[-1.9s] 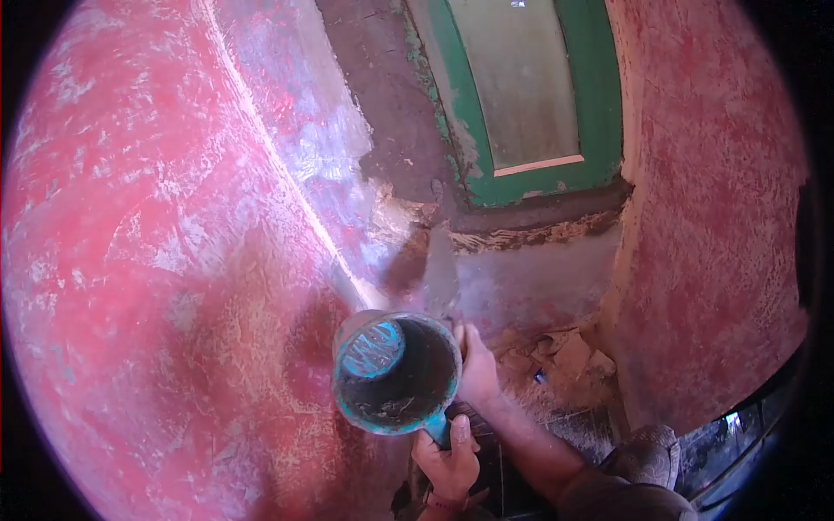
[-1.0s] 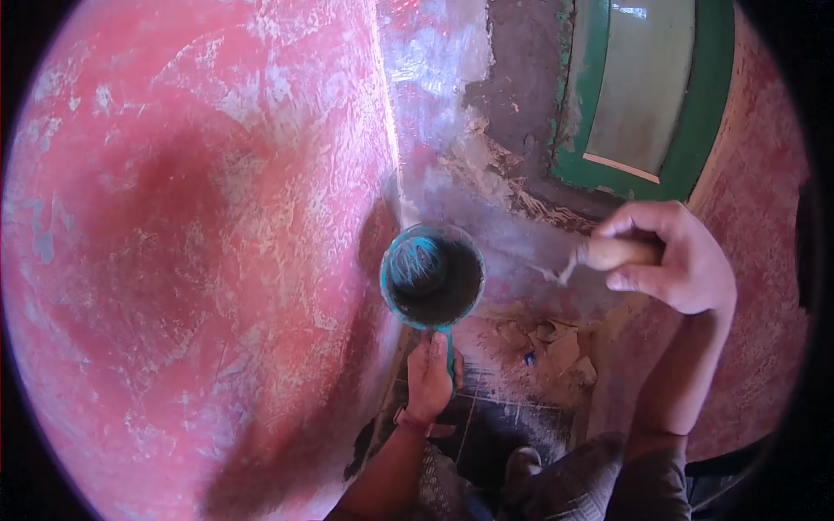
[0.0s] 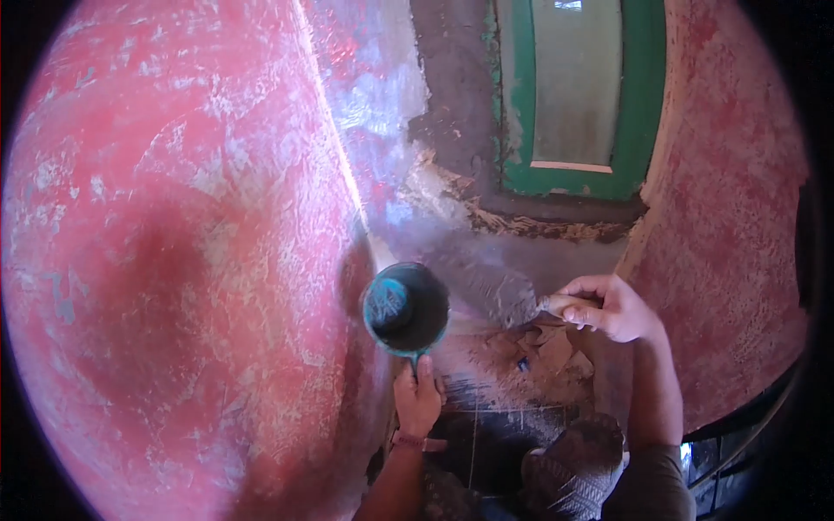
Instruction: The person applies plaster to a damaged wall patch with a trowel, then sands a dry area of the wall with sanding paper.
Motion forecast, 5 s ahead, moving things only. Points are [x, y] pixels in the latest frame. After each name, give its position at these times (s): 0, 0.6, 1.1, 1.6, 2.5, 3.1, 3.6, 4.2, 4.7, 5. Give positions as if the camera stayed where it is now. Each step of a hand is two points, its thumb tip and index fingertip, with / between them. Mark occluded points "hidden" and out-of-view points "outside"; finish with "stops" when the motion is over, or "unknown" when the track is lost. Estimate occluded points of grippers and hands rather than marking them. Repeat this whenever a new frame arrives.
teal plastic dipper with handle: [405, 309] [415, 310] [395, 312] [396, 315] [388, 323] [380, 320] [396, 316] [405, 314] stops
pointed trowel with wooden handle: [515, 298] [526, 260] [487, 214] [464, 210] [471, 199] [468, 262] [475, 244] [462, 235] [473, 252] [481, 230]
right hand: [565, 313]/[557, 306] [551, 302]/[545, 297] [466, 263]/[482, 249] [439, 249]/[461, 238] [445, 239]/[467, 230] [449, 308]/[466, 294] [462, 288]/[485, 269] [454, 285]/[475, 264] [465, 297]/[484, 279] [469, 276]/[486, 261]

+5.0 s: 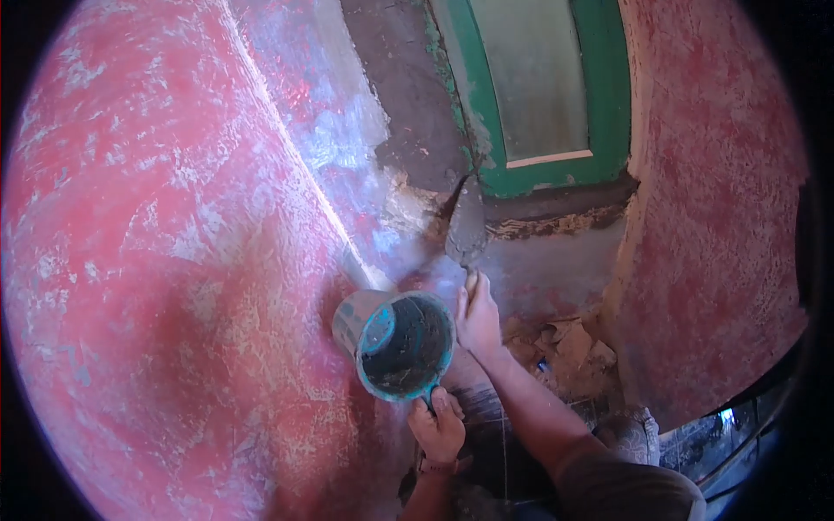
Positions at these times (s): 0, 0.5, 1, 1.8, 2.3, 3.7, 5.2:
teal plastic dipper with handle: [397, 343] [396, 345] [394, 345] [396, 348] [410, 340] [431, 333] [457, 334]
pointed trowel with wooden handle: [467, 242] [461, 243] [470, 255] [473, 241] [521, 269] [522, 301] [473, 359]
left hand: [437, 389]/[445, 399] [439, 392]/[446, 400] [440, 393]/[445, 399] [442, 396]/[448, 400] [439, 391]/[449, 404] [461, 391]/[459, 389] [476, 390]/[465, 392]
right hand: [462, 291]/[478, 272] [458, 296]/[474, 277] [468, 302]/[483, 283] [470, 295]/[486, 276] [523, 319]/[527, 312] [577, 347]/[572, 325] [517, 360]/[520, 351]

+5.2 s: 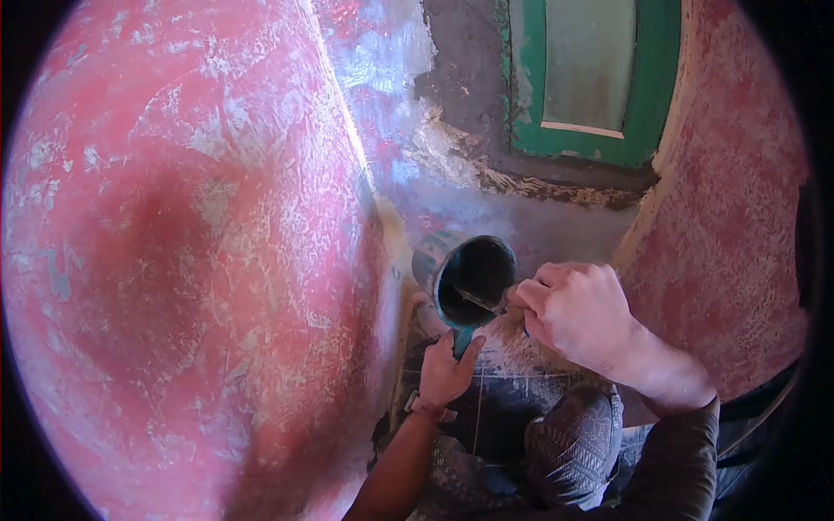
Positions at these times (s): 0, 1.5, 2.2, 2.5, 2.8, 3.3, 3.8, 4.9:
teal plastic dipper with handle: [468, 277] [433, 273] stops
pointed trowel with wooden handle: [493, 302] [522, 213] [515, 222] [528, 212] [516, 222] [526, 224] [525, 230] [510, 247]
left hand: [478, 339]/[465, 339] [456, 327]/[451, 334] [457, 333]/[450, 337] [460, 330]/[453, 335] [459, 331]/[451, 339] [459, 330]/[452, 340] [457, 325]/[446, 327] [455, 330]/[449, 338]
right hand: [536, 311]/[540, 302] [529, 267]/[540, 244] [515, 274]/[531, 246] [526, 266]/[544, 236] [518, 273]/[532, 244] [531, 277]/[542, 246] [532, 285]/[544, 253] [520, 298]/[531, 274]

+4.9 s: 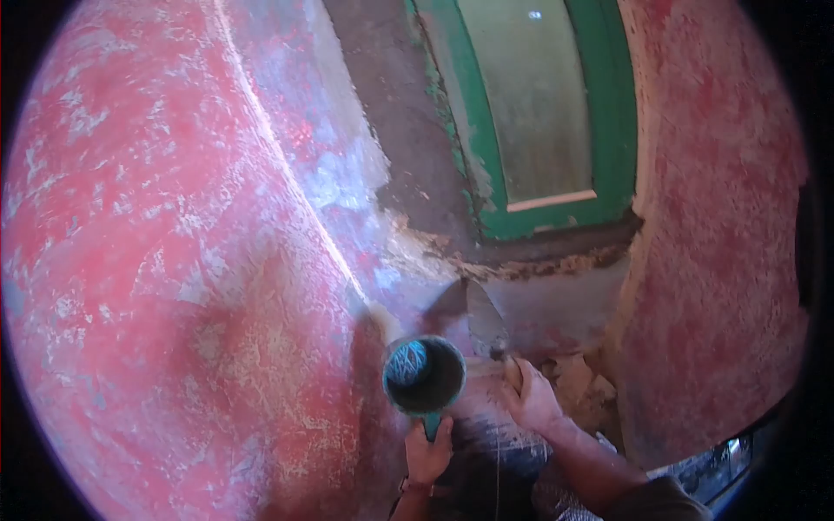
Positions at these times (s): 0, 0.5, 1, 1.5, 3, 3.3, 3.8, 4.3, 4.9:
teal plastic dipper with handle: [424, 375] [400, 389] [223, 463] hidden hidden hidden hidden hidden hidden
pointed trowel with wooden handle: [491, 337] [533, 359] [601, 390] [617, 307] hidden hidden hidden hidden hidden

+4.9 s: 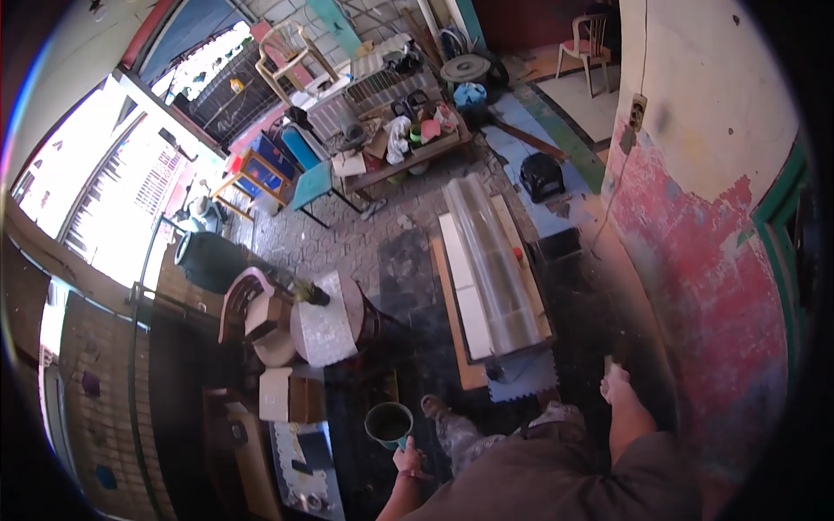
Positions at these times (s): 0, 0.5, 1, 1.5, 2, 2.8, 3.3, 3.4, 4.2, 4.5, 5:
teal plastic dipper with handle: [388, 425] [310, 321] [323, 267] [347, 186] [392, 133] [462, 102] [492, 100] [493, 105] [467, 125] stops
pointed trowel with wooden handle: [609, 363] [591, 358] [321, 254] [341, 171] [400, 126] [454, 78] [486, 73] [488, 83] [476, 102] stops
left hand: [410, 436]/[415, 444] [313, 349]/[315, 357] [321, 294]/[322, 305] [338, 207]/[337, 215] [376, 145]/[370, 152] [439, 104]/[442, 106] [483, 103]/[480, 106] [489, 108]/[486, 112] [475, 129]/[474, 133] [474, 129]/[476, 134] [476, 129]/[469, 137]
right hand: [613, 361]/[611, 374] [555, 355]/[572, 366] [345, 279]/[354, 266] [348, 173]/[353, 165] [405, 129]/[421, 132] [467, 93]/[472, 96] [496, 88]/[497, 89] [497, 98]/[499, 100] [494, 127]/[496, 133] [502, 143]/[503, 150] [499, 132]/[500, 139]

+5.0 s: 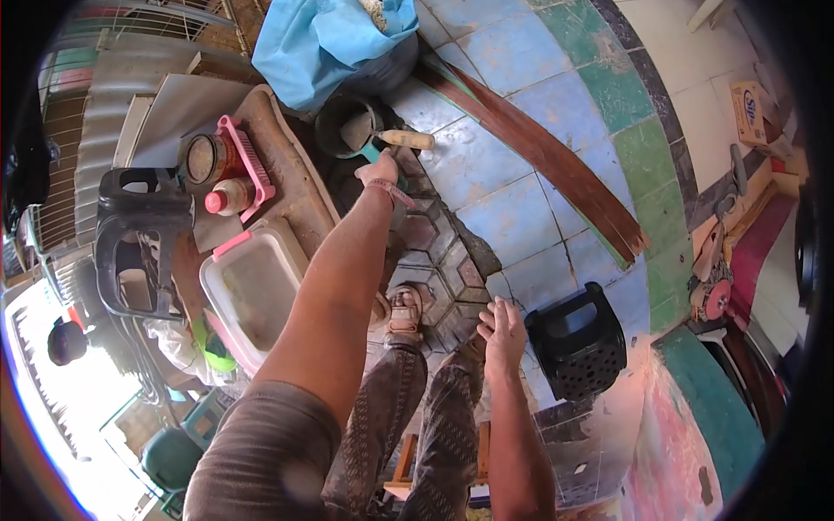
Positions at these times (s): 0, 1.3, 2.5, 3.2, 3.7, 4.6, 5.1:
small black plastic stool: [576, 344] [576, 344] [575, 360] [541, 351] hidden hidden hidden
left hand: [387, 147]/[367, 172] [583, 475]/[581, 441] [599, 404]/[616, 368] [566, 403]/[565, 377] [604, 385]/[604, 366] [631, 501]/[636, 497] [648, 468]/[654, 464]
right hand: [500, 302]/[497, 299] outside [570, 488]/[572, 475] [609, 515]/[614, 505] [623, 519]/[629, 512] outside [630, 516]/[639, 503]

